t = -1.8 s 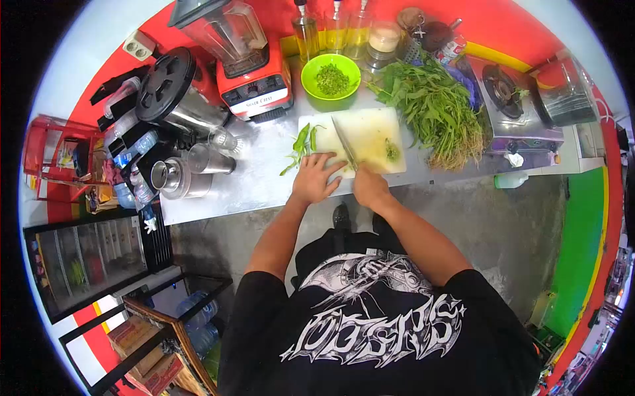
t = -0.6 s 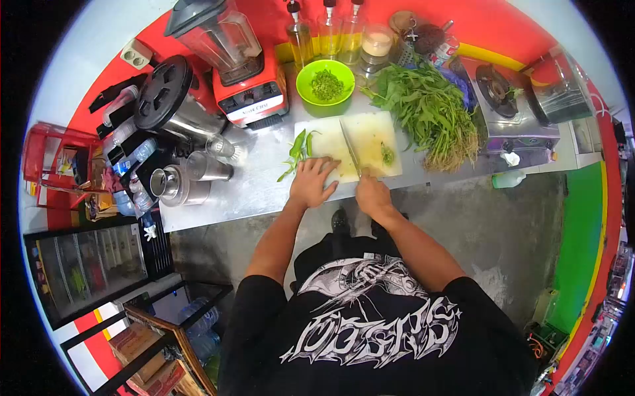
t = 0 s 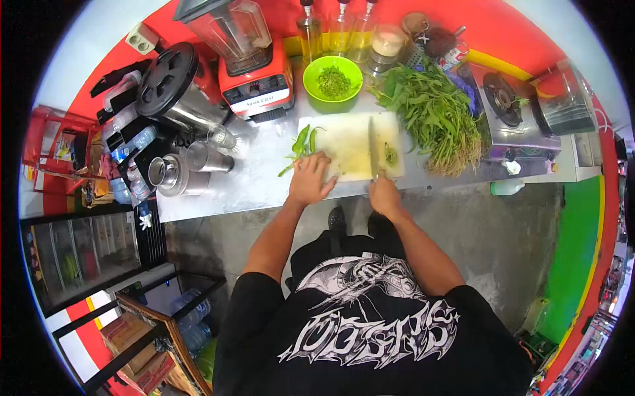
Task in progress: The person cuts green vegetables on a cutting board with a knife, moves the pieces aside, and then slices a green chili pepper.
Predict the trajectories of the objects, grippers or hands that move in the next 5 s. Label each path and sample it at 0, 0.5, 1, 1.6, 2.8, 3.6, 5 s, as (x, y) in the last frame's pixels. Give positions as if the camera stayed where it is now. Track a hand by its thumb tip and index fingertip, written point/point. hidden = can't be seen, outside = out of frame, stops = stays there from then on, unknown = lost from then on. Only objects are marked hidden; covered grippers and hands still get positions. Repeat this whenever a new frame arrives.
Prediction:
kitchen knife: (373, 152) (352, 158) (382, 152) (390, 153) (406, 161) (417, 169) (365, 151)
small bunch of green chili peppers: (291, 163) (291, 163) (291, 160) (286, 169) (299, 144) (353, 166) (350, 168)
left hand: (334, 177)/(328, 158) (319, 162)/(313, 152) (320, 161)/(313, 151) (287, 173)/(279, 162) (292, 135)/(293, 132) (355, 163)/(351, 150) (356, 162)/(355, 157)
right hand: (370, 184)/(379, 174) (354, 188)/(363, 182) (380, 181)/(391, 175) (394, 180)/(403, 177) (412, 184)/(418, 182) (420, 190)/(426, 188) (372, 175)/(378, 173)

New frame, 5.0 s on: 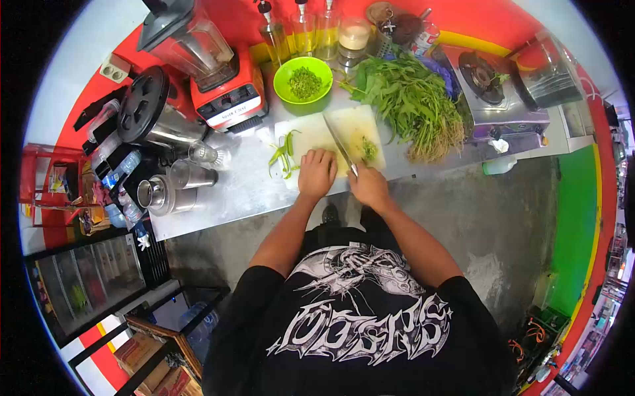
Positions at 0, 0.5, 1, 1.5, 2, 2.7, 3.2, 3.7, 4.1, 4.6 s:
kitchen knife: (341, 148) (336, 149) (335, 147) (335, 148) (333, 147) (333, 152) (331, 146) stops

